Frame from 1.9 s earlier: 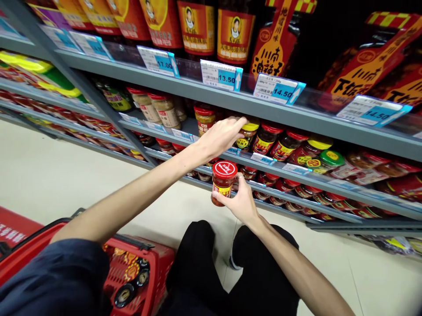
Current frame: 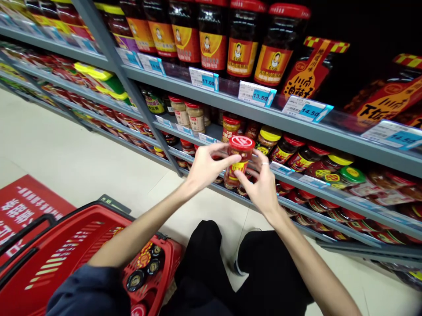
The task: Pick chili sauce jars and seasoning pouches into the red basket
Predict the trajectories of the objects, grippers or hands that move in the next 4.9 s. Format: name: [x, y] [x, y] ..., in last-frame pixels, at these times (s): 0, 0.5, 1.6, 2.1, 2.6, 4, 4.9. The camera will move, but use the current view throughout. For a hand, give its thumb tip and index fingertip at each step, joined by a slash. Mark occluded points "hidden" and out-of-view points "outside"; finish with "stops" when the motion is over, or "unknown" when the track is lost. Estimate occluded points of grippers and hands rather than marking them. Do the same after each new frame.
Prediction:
red-lidded chili sauce jar with red and yellow label: [238, 161] [239, 184] [247, 195] [243, 192] [251, 189] [230, 184] [190, 184]
left hand: [241, 156]/[238, 147] [229, 177]/[232, 176] [238, 194]/[247, 195] [239, 195]/[249, 196] [228, 169]/[228, 167] unknown
right hand: [237, 171]/[251, 147] [242, 186]/[248, 170] [251, 184]/[257, 172] [249, 184]/[253, 167] [257, 182]/[263, 167] [229, 177]/[237, 161] [190, 179]/[200, 167]

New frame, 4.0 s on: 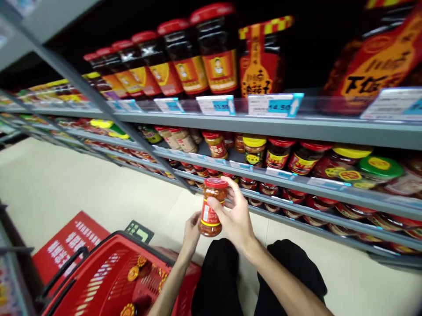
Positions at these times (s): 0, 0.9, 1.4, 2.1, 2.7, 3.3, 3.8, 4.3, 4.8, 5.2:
red-lidded chili sauce jar with red and yellow label: [212, 207] [185, 208] [186, 222] [187, 214] [186, 215] [187, 216] [188, 215] [193, 217] [191, 217] [189, 216]
red-lidded jar of pale garlic paste: [184, 140] [179, 137] [182, 135] [182, 134] [188, 135] [195, 137] [192, 140] stops
red-lidded jar of pale garlic paste: hidden hidden hidden hidden [175, 136] [175, 136] [178, 131] [187, 126] [191, 128] [193, 127]
right hand: [208, 200]/[220, 178] [184, 203]/[194, 188] [187, 220]/[196, 200] [188, 214]/[197, 195] [188, 216]/[197, 195] [189, 215]/[197, 195] [190, 214]/[197, 195] [193, 217]/[204, 196] [191, 217]/[201, 197] [189, 217]/[200, 196]

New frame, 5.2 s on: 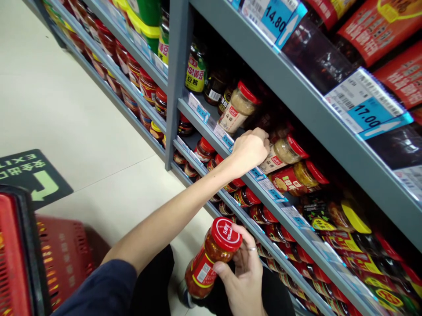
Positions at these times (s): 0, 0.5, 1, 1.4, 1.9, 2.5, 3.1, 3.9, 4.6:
red-lidded chili sauce jar with red and yellow label: [212, 258] [210, 256] [221, 241] [231, 243] [250, 261] [235, 253] [240, 245] [230, 248] [232, 249]
red-lidded jar of pale garlic paste: [284, 154] [284, 154] [284, 154] [284, 154] [284, 154] [284, 154] [284, 154] [281, 149] [262, 134]
red-lidded jar of pale garlic paste: [266, 123] [265, 123] [261, 121] [255, 118] [249, 115] [249, 115] [249, 115] hidden hidden
left hand: [264, 139]/[265, 136] [263, 143]/[268, 142] [262, 141]/[261, 145] [261, 132]/[270, 136] [228, 264]/[248, 270] [235, 279]/[222, 260] [240, 222]/[239, 206] [274, 162]/[270, 147] [285, 156]/[281, 145]
right hand: [214, 262]/[234, 228] [212, 257]/[231, 227] [234, 239]/[244, 216] [247, 237]/[253, 215] [273, 236]/[251, 216] [261, 234]/[239, 222] [257, 231]/[259, 218] [248, 231]/[251, 217] [251, 233]/[253, 216]

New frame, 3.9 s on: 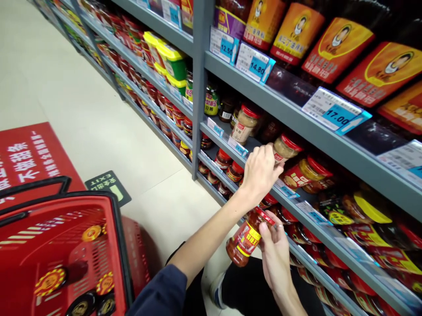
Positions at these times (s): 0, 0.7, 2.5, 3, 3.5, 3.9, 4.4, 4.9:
red-lidded chili sauce jar with red and yellow label: [249, 237] [250, 237] [263, 250] [261, 248] [262, 248] [265, 240] [270, 237] [264, 235]
red-lidded jar of pale garlic paste: [284, 150] [263, 140] stops
left hand: [280, 162]/[274, 149] [286, 155]/[283, 147] unknown
right hand: [262, 222]/[266, 212] [264, 222]/[268, 212] [294, 236]/[282, 217] [289, 232]/[280, 215] [290, 234]/[280, 216] [291, 231]/[284, 214] [301, 229]/[285, 217] [293, 226]/[281, 212]

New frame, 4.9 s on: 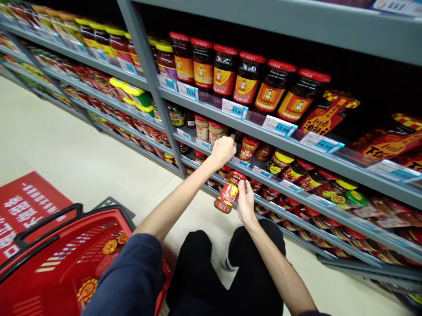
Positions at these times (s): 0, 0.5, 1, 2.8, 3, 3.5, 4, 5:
red-lidded jar of yellow sauce with red label: [248, 148] [246, 146] [234, 142] stops
small red-lidded jar of red chili paste: [264, 152] [264, 152] [264, 152] [263, 152] [263, 153] [247, 151] stops
left hand: [232, 142]/[232, 138] [252, 150]/[242, 135] [238, 144]/[232, 130] [266, 148]/[268, 145] [266, 147]/[269, 146] [252, 145]/[255, 144] [233, 140]/[237, 133] [232, 139]/[234, 131]

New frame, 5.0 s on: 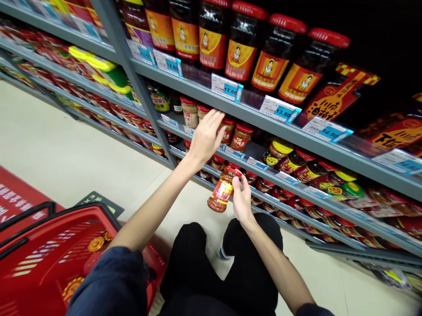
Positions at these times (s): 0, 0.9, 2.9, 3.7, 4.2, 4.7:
red-lidded chili sauce jar with red and yellow label: [224, 188] [221, 200] hidden [217, 190] [220, 194] [245, 244]
left hand: [225, 126]/[227, 116] [268, 139]/[279, 145] unknown

